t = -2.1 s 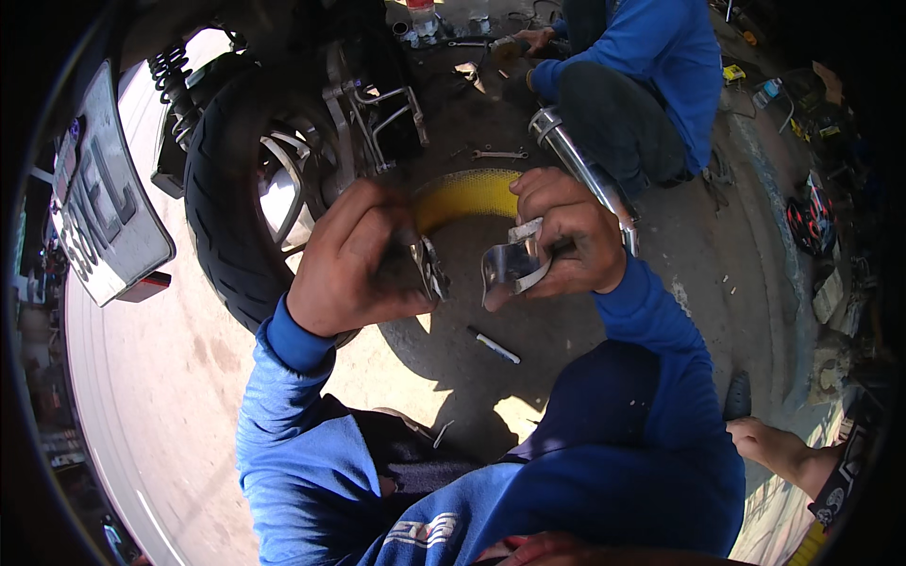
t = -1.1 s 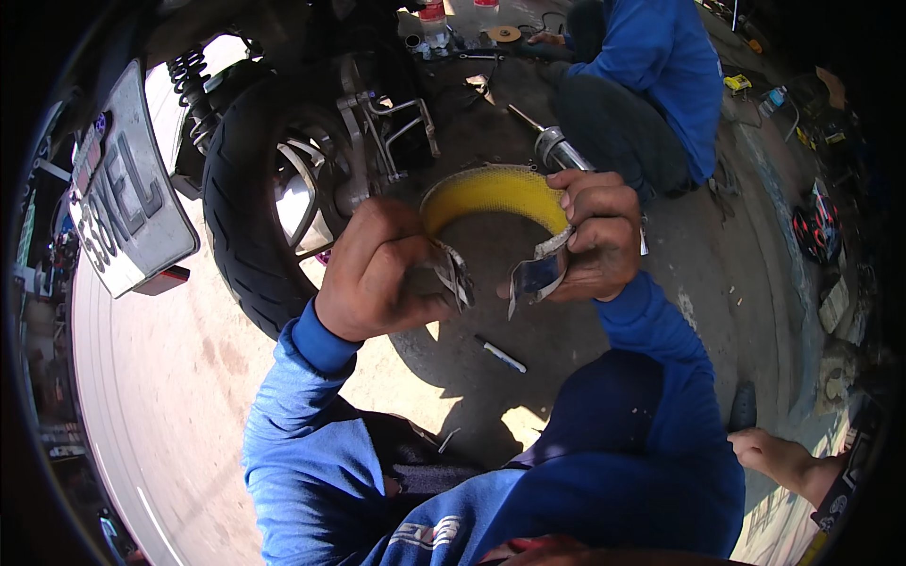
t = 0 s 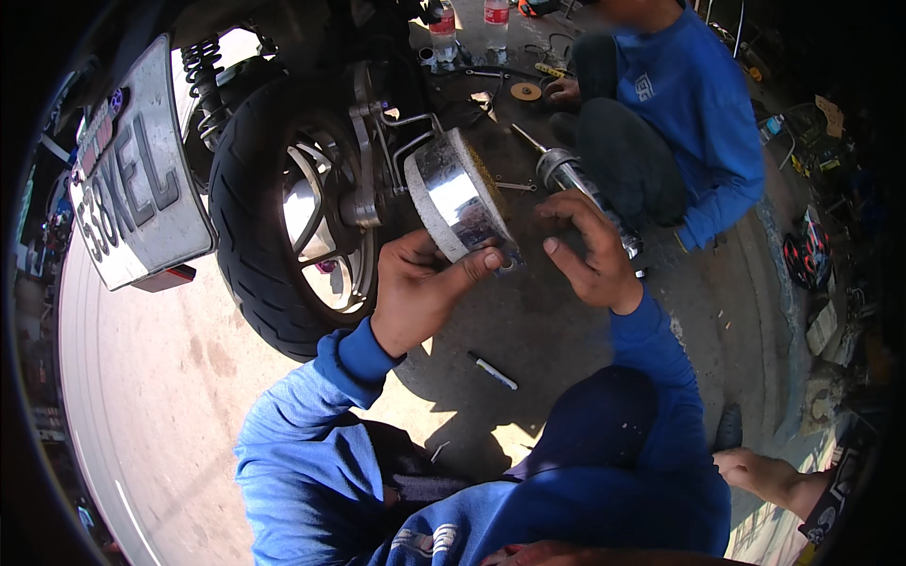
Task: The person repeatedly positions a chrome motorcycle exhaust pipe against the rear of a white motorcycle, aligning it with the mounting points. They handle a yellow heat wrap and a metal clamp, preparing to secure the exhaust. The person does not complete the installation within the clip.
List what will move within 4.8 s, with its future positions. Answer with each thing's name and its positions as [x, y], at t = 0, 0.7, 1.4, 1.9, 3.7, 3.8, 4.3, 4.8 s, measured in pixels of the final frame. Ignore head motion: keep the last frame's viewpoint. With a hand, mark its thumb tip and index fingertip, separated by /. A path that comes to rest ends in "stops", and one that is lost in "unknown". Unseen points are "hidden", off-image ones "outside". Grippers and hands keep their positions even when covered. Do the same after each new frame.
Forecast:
metal band clamp with yellow lining: [462, 198] [443, 190] [445, 193] [455, 195] [424, 311] stops
chrome exhaust muffler: [583, 191] [583, 191] [583, 191] [583, 191] outside outside outside outside
left hand: [493, 261]/[489, 229] [460, 233]/[475, 194] [468, 226]/[480, 194] [470, 236]/[481, 207] [455, 27]/outside [452, 49]/outside [437, 53]/outside [438, 80]/outside
right hand: [542, 248]/[536, 220] [511, 203]/[495, 247] [504, 211]/[501, 247] [492, 238]/[499, 272] [374, 118]/outside [350, 106]/outside [368, 91]/outside [365, 119]/outside

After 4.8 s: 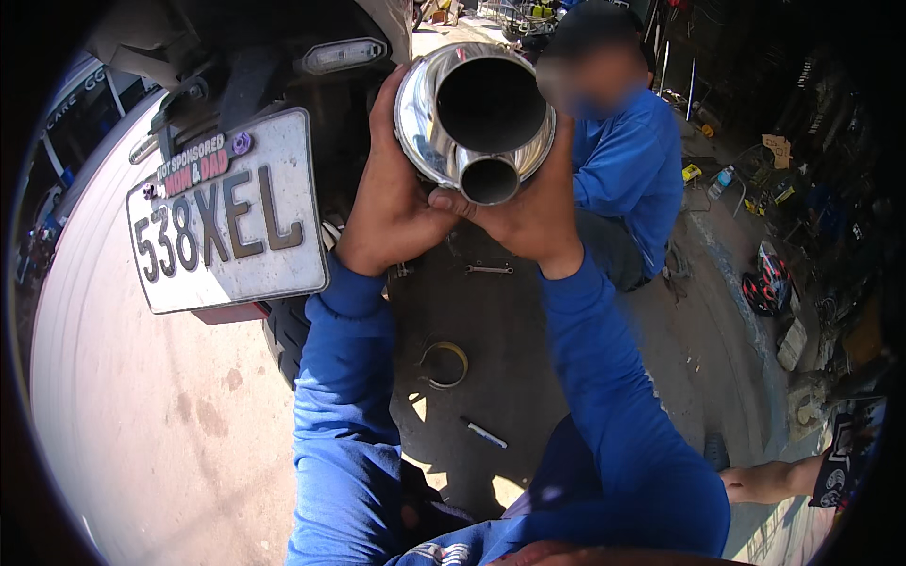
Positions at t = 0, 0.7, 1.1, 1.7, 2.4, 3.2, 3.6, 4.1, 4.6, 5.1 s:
chrome exhaust muffler: [476, 120] [474, 133] [480, 128] [477, 140] [477, 134] [489, 158] [487, 162] [486, 166] [473, 134] [468, 137]
left hand: [469, 190]/[401, 68] [472, 196]/[406, 73] [477, 194]/[394, 67] [479, 212]/[399, 56] [465, 206]/[396, 61] [475, 221]/[402, 54] [481, 213]/[406, 51] unknown

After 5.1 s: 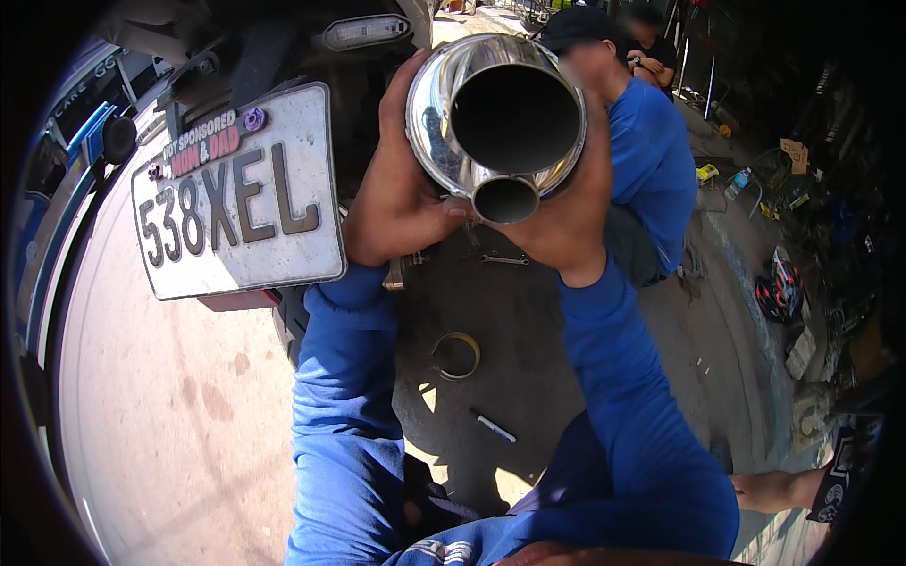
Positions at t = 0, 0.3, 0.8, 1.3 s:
right hand: [447, 208]/[567, 58] [450, 204]/[559, 64] [446, 206]/[555, 63] [444, 195]/[549, 61]

